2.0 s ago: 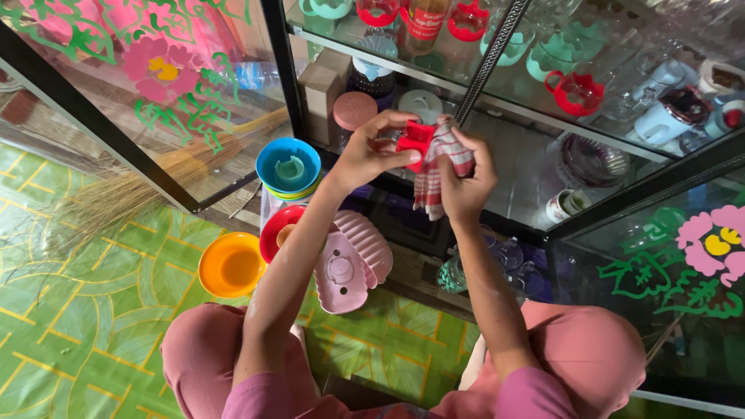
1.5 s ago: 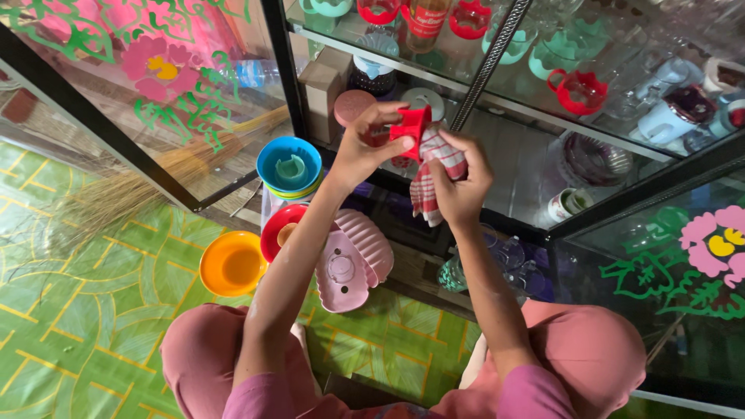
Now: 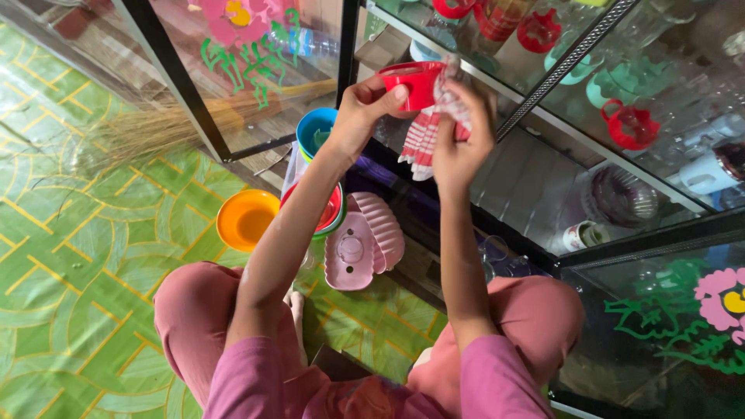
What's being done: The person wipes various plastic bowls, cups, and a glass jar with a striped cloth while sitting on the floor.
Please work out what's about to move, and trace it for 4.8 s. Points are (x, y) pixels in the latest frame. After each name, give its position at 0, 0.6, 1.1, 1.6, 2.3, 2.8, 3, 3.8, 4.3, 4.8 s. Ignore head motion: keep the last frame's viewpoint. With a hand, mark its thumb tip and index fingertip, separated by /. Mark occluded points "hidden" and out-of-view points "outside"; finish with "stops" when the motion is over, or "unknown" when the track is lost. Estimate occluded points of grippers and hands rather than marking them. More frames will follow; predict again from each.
red plastic cup-shaped lid: (412, 86) (363, 77) (367, 69) (375, 77) (370, 85) (371, 83) (380, 94) (368, 89) (364, 84) (354, 82)
red and white striped cloth: (434, 128) (388, 120) (381, 128) (378, 137) (378, 145) (396, 121) (406, 118) (388, 133) (385, 129) (399, 129)
left hand: (401, 91)/(412, 76) (347, 79)/(364, 75) (343, 73)/(368, 74) (375, 89)/(369, 78) (377, 93)/(360, 89) (386, 107)/(360, 74) (386, 107)/(374, 90) (363, 94)/(349, 65) (347, 78)/(357, 69) (368, 100)/(339, 59)
right hand: (450, 115)/(451, 82) (399, 95)/(401, 67) (387, 96)/(399, 71) (384, 108)/(399, 92) (376, 117)/(387, 112) (409, 105)/(413, 72) (422, 98)/(434, 66) (400, 113)/(400, 85) (395, 113)/(392, 85) (408, 119)/(414, 94)

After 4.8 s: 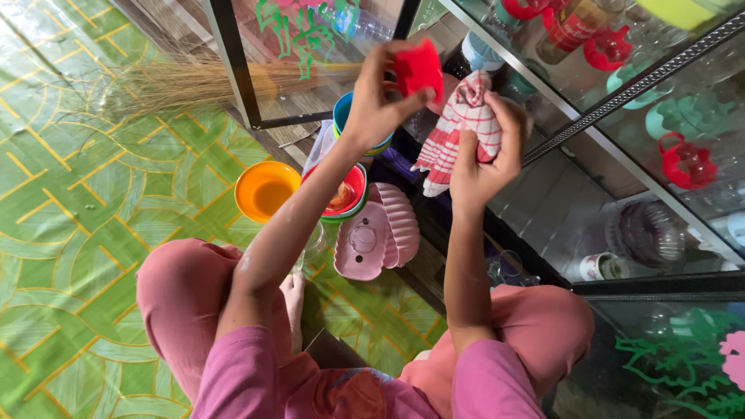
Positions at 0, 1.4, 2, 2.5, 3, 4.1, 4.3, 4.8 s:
red plastic cup-shaped lid: (419, 73) (428, 97) (437, 104) (430, 93) (423, 82) (426, 80) (438, 87) (442, 93)
red and white striped cloth: (461, 132) (432, 149) (453, 127) (457, 137) (479, 131) (443, 139) (460, 129) (463, 124)
left hand: (430, 95)/(410, 47) (426, 85)/(426, 76) (434, 130)/(451, 59) (447, 127)/(461, 74) (426, 104)/(421, 40) (418, 88)/(415, 62) (419, 90)/(425, 76) (426, 95)/(424, 90)
right hand: (471, 123)/(488, 98) (439, 123)/(451, 111) (456, 119)/(467, 93) (454, 120)/(465, 103) (494, 116)/(517, 89) (453, 122)/(465, 112) (476, 112)/(489, 99) (476, 106)/(495, 92)

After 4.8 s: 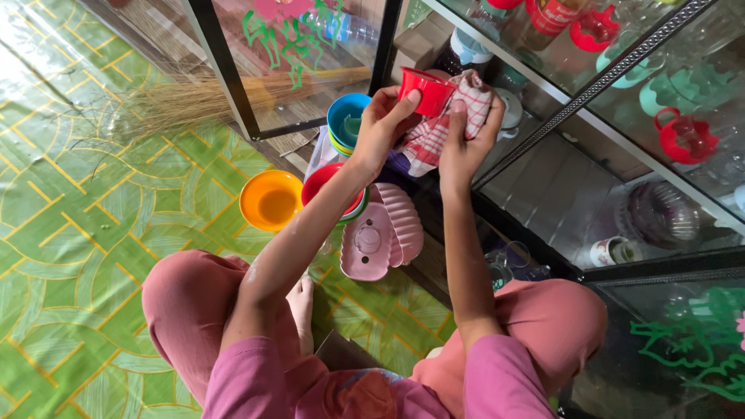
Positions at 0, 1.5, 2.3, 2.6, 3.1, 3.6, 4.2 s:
red plastic cup-shaped lid: (426, 92) (407, 77) (413, 101) (412, 92) (415, 98) (413, 123) (396, 176)
red and white striped cloth: (448, 120) (423, 143) (432, 138) (427, 144) (434, 143) (436, 161) (397, 216)
left hand: (410, 94)/(409, 90) (411, 97)/(400, 74) (414, 118)/(412, 97) (416, 114)/(406, 93) (414, 117)/(416, 93) (419, 145)/(411, 114) (400, 196)/(386, 161)
right hand: (459, 102)/(477, 86) (433, 125)/(439, 103) (447, 114)/(454, 95) (441, 123)/(448, 101) (446, 123)/(452, 98) (441, 136)/(448, 117) (402, 189)/(412, 176)

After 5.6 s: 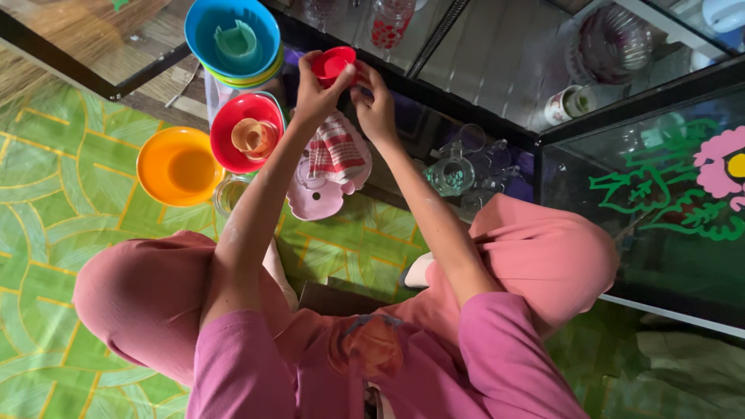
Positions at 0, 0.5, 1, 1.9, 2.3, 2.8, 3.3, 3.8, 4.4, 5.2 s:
red plastic cup-shaped lid: (334, 65) (367, 32) outside outside outside outside outside outside stops
left hand: (350, 70)/(320, 50) (360, 50)/(345, 25) (352, 23)/(358, 2) (364, 3)/outside (370, 16)/outside (379, 12)/outside (373, 8)/outside (376, 10)/outside (376, 19)/outside (381, 11)/outside
right hand: (352, 89)/(358, 60) (382, 56)/(392, 27) (376, 31)/(407, 2) (391, 16)/outside (381, 19)/outside (369, 19)/outside (370, 10)/outside (368, 14)/outside (362, 21)/outside (367, 19)/outside

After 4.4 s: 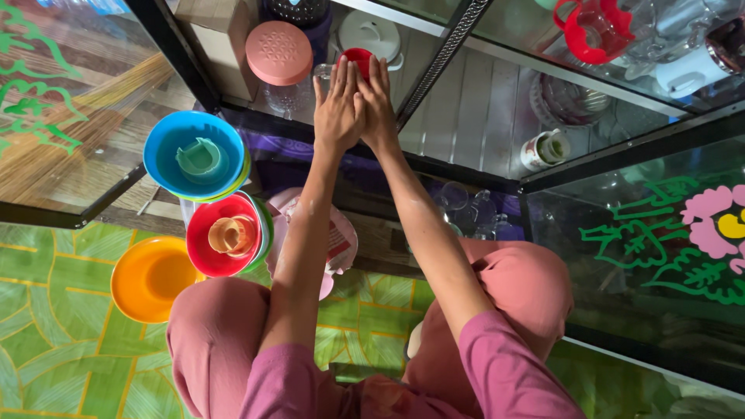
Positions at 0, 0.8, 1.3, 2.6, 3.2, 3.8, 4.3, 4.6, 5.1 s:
red plastic cup-shaped lid: (357, 65) (357, 67) (357, 65) (346, 83) stops
red and white striped cloth: (339, 241) (339, 241) (339, 241) (339, 241) (305, 240) (259, 206) (216, 311) (227, 315) (227, 322)
left hand: (358, 95)/(349, 63) (362, 89)/(359, 65) (361, 89)/(361, 67) (300, 178)/(298, 134) (316, 228)/(288, 205) (234, 184)/(255, 167) (211, 307)/(179, 293) (237, 302)/(199, 317) (215, 313)/(201, 321)
right hand: (344, 97)/(354, 63) (350, 95)/(356, 72) (353, 90)/(358, 68) (297, 180)/(308, 136) (294, 202)/(302, 193) (254, 195)/(261, 149) (213, 292)/(209, 257) (236, 307)/(229, 275) (246, 311)/(232, 286)

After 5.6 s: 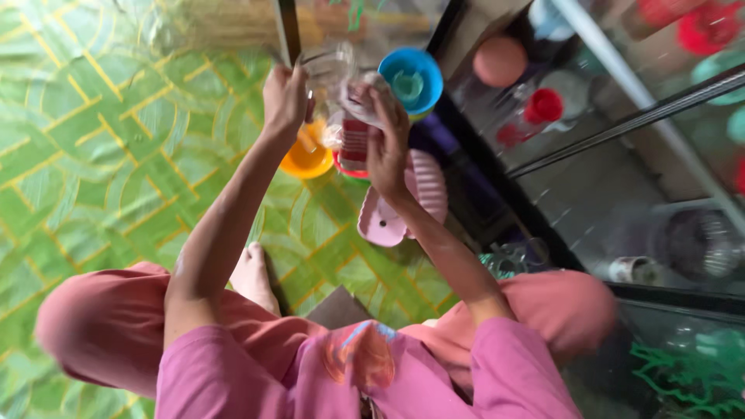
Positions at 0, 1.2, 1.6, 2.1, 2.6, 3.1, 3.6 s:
red and white striped cloth: (359, 116) (453, 26) (477, 32) (406, 83) (361, 139) (342, 177) (344, 183)
clear glass jar with handle: (329, 81) outside (441, 10) (380, 79) (339, 148) (329, 183) (335, 193)
left hand: (302, 68)/(301, 78) outside outside (359, 61)/(353, 58) (324, 140)/(318, 132) (315, 182)/(311, 168) (322, 194)/(319, 180)
right hand: (374, 123)/(376, 92) (434, 49)/(479, 2) (463, 45)/outside (416, 74)/(419, 41) (361, 135)/(362, 107) (338, 177)/(330, 147) (344, 187)/(329, 161)

